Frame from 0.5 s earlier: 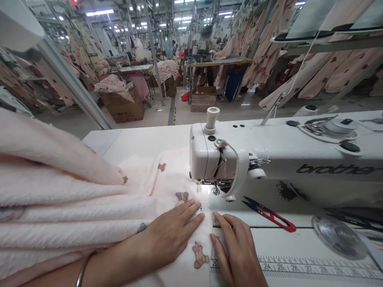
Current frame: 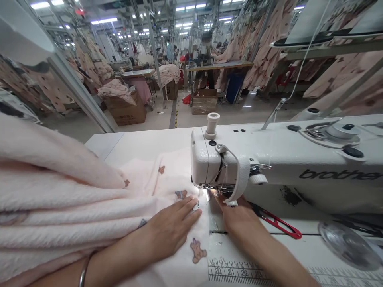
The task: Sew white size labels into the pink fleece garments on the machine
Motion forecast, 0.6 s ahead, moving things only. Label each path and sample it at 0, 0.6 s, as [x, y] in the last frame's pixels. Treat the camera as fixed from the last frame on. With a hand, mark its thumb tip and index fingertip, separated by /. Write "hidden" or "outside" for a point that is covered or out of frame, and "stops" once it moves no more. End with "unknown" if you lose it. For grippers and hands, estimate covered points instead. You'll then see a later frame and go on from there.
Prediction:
left hand: [184, 227]/[200, 213] [184, 218]/[200, 203]
right hand: [225, 206]/[207, 193] [222, 221]/[202, 200]

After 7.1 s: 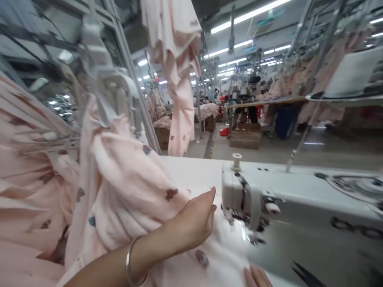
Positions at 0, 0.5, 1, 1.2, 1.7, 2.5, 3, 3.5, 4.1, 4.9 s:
pink fleece garment: [138, 195] [138, 195] [138, 195] [138, 195] [138, 195] [150, 196] [155, 200] [156, 202] [155, 202] [152, 204]
white size label: hidden [140, 138] [239, 269] [239, 264] [237, 270] [215, 220] [233, 258] [234, 260] [233, 259] [232, 263]
left hand: [215, 202]/[221, 188] [138, 140]/[140, 135] [247, 280]/outside [242, 271]/[233, 267] [240, 262]/[229, 263] [214, 223]/[214, 228] [232, 252]/[228, 254] [231, 255]/[226, 257] [229, 253]/[226, 257] outside/[234, 270]

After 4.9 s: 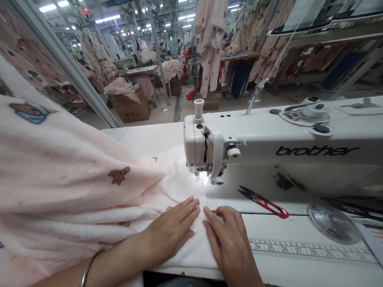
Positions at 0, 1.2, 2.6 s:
pink fleece garment: [93, 190] [101, 177] [104, 171]
white size label: [200, 206] [196, 183] [198, 178]
left hand: [192, 232]/[202, 211] [186, 206]/[195, 190] [187, 191]/[195, 180]
right hand: [209, 223]/[205, 209] [220, 183]/[209, 183] [226, 208]/[201, 184]

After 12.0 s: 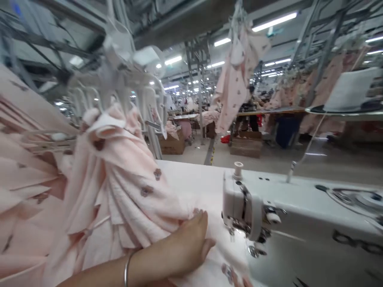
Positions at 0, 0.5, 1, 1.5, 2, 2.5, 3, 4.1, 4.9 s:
pink fleece garment: [129, 199] [129, 199] [129, 199] [129, 199] [136, 199] [137, 208] [137, 209] [139, 207] [140, 208]
white size label: hidden [163, 131] [224, 280] [229, 273] [223, 234] [230, 259] [229, 262] stops
left hand: [210, 236]/[204, 207] [170, 128]/[175, 128] outside [228, 260]/[221, 264] [219, 239]/[218, 244] [228, 250]/[224, 254] [229, 257]/[223, 258] outside/[231, 270] outside/[231, 272]

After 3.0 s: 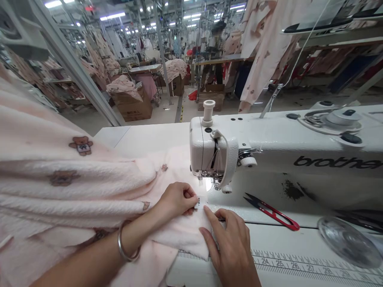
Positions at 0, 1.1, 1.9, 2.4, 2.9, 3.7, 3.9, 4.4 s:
pink fleece garment: [90, 191] [93, 188] [95, 189] [96, 189] [95, 189] [100, 181] stops
white size label: [200, 203] [201, 205] [201, 204] [201, 204] [201, 204] [199, 190] [198, 187] [197, 187]
left hand: [200, 200]/[196, 201] [190, 233]/[202, 209] [188, 233]/[202, 210] [187, 232]/[202, 210] [188, 232]/[202, 210] [188, 218]/[199, 198] [188, 214]/[200, 194] [187, 209]/[199, 192]

